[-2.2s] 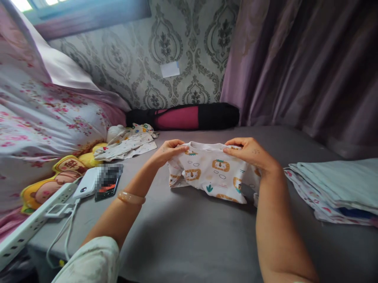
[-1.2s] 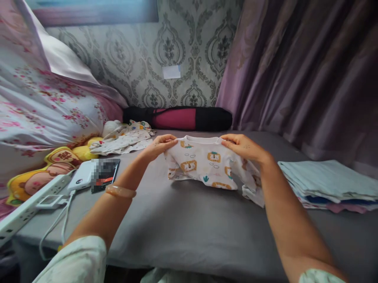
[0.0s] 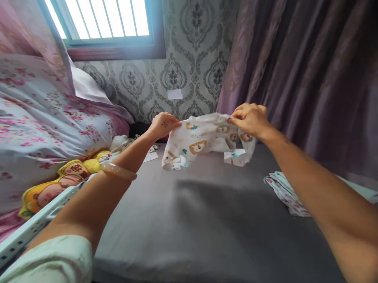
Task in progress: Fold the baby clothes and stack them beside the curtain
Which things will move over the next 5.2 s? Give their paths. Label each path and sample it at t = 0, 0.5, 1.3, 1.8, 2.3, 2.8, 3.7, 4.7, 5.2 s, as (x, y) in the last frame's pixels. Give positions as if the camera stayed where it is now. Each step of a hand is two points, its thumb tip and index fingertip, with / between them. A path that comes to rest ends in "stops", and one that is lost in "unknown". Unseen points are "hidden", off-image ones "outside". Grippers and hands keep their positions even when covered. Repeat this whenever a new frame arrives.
white lion-print baby shirt: (206, 140) (204, 151) (202, 187) (201, 197) (198, 183) (198, 185) (198, 181) (196, 177) (196, 178)
left hand: (178, 122)/(176, 122) (177, 120)/(177, 122) (168, 133)/(169, 134) (178, 162)/(179, 164) (179, 155)/(179, 156) (186, 155)/(186, 157) (191, 155)/(190, 153) (212, 161)/(215, 162) (210, 163)/(215, 160)
right hand: (225, 117)/(229, 120) (224, 119)/(227, 124) (223, 136)/(224, 141) (211, 164)/(213, 165) (208, 156)/(209, 158) (202, 156)/(202, 157) (214, 151)/(215, 155) (229, 181)/(231, 181) (246, 164)/(246, 164)

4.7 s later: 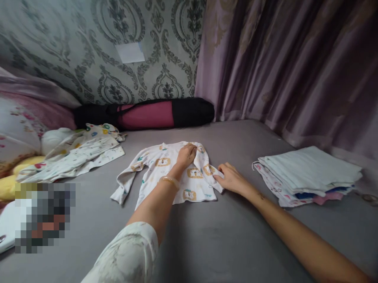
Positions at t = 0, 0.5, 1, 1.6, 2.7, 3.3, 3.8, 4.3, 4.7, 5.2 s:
left hand: (194, 149)/(198, 148) (192, 151)/(198, 146) (202, 153)/(200, 146) (202, 156)/(200, 147) (175, 164)/(173, 150) (121, 197)/(116, 192) (122, 193)/(116, 195) (83, 163)/(78, 159) (89, 164)/(91, 158) (108, 158)/(106, 157)
right hand: (215, 173)/(217, 172) (234, 150)/(233, 149) unknown

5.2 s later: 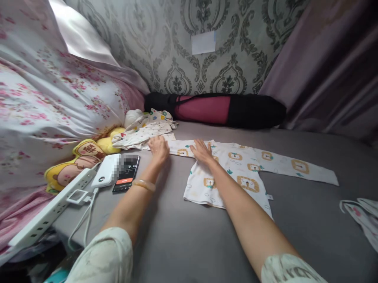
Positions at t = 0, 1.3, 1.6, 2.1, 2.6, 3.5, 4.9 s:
right hand: (192, 145)/(194, 141) (258, 170)/(258, 170) (261, 171)/(261, 168) (257, 168)/(259, 171) (257, 169)/(259, 176) (261, 190)/(264, 187) (235, 186)/(239, 173)

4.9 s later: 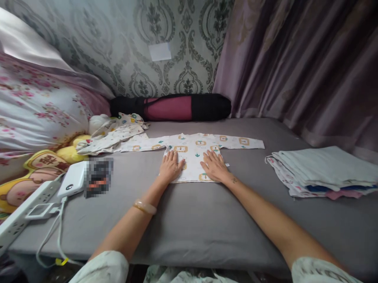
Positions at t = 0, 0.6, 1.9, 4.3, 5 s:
left hand: (184, 161)/(177, 153) (180, 161)/(176, 154) (187, 139)/(182, 135) (216, 143)/(217, 139) (222, 148)/(217, 136)
right hand: (201, 163)/(204, 154) (208, 161)/(210, 154) (196, 140)/(199, 135) unknown

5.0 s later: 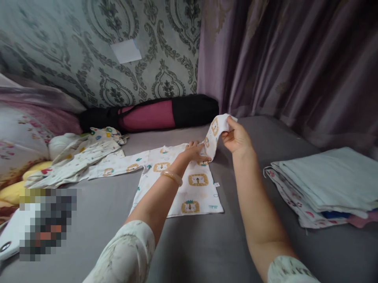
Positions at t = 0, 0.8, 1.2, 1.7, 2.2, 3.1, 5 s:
left hand: (211, 161)/(205, 145) (163, 150)/(164, 153) (160, 147)/(164, 151) (160, 153)/(157, 153) (156, 158)/(156, 147) (159, 161)/(161, 156) unknown
right hand: (226, 117)/(229, 119) (191, 133)/(193, 131) (175, 151)/(175, 149) (206, 146)/(205, 147) (191, 153)/(195, 144) (185, 151)/(192, 143) (148, 156)/(154, 150)

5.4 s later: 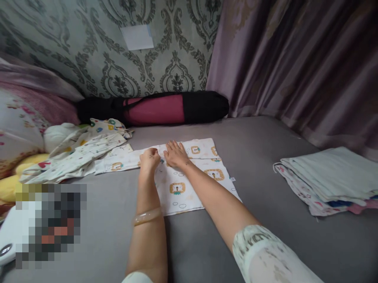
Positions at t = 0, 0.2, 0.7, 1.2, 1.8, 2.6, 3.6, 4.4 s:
right hand: (165, 151)/(167, 144) (174, 146)/(175, 138) (190, 147)/(193, 140) (203, 146)/(209, 139) (171, 153)/(173, 145) (172, 153)/(173, 146) (158, 155)/(156, 154) (161, 151)/(162, 146)

